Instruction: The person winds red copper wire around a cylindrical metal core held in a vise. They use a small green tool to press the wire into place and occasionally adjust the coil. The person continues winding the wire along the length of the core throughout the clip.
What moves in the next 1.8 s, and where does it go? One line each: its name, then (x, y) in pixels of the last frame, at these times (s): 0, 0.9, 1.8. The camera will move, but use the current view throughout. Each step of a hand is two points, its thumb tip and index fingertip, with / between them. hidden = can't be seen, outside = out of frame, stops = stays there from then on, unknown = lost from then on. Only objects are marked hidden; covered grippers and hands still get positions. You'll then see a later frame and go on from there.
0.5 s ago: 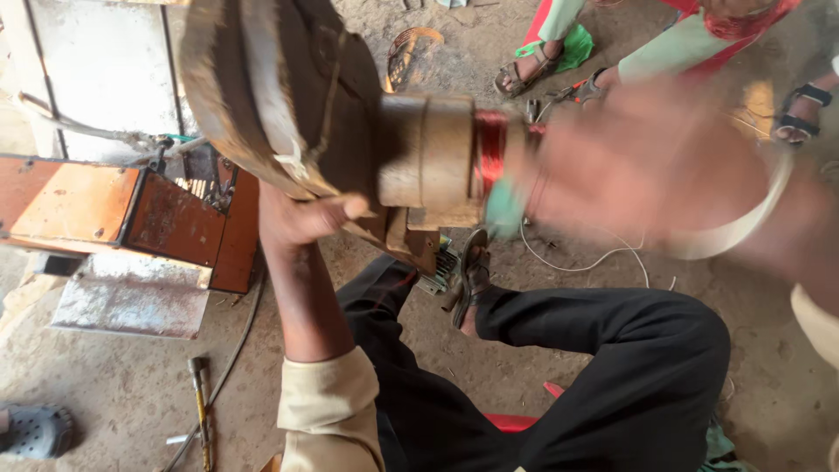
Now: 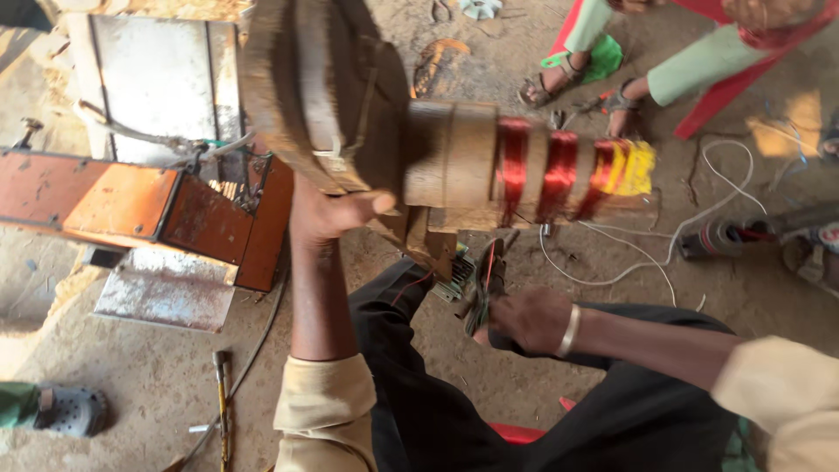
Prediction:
wooden coil winding form with stepped cylinder: (413, 155) (421, 177) (427, 183)
small green tool: (477, 312) (517, 132) (607, 34)
red copper wire: (514, 168) (519, 195) (521, 244)
left hand: (386, 202)/(353, 114) (394, 236)/(369, 159) (508, 219)/(535, 171)
right hand: (500, 323)/(503, 312) (536, 140)/(519, 130) (648, 22)/(616, 9)

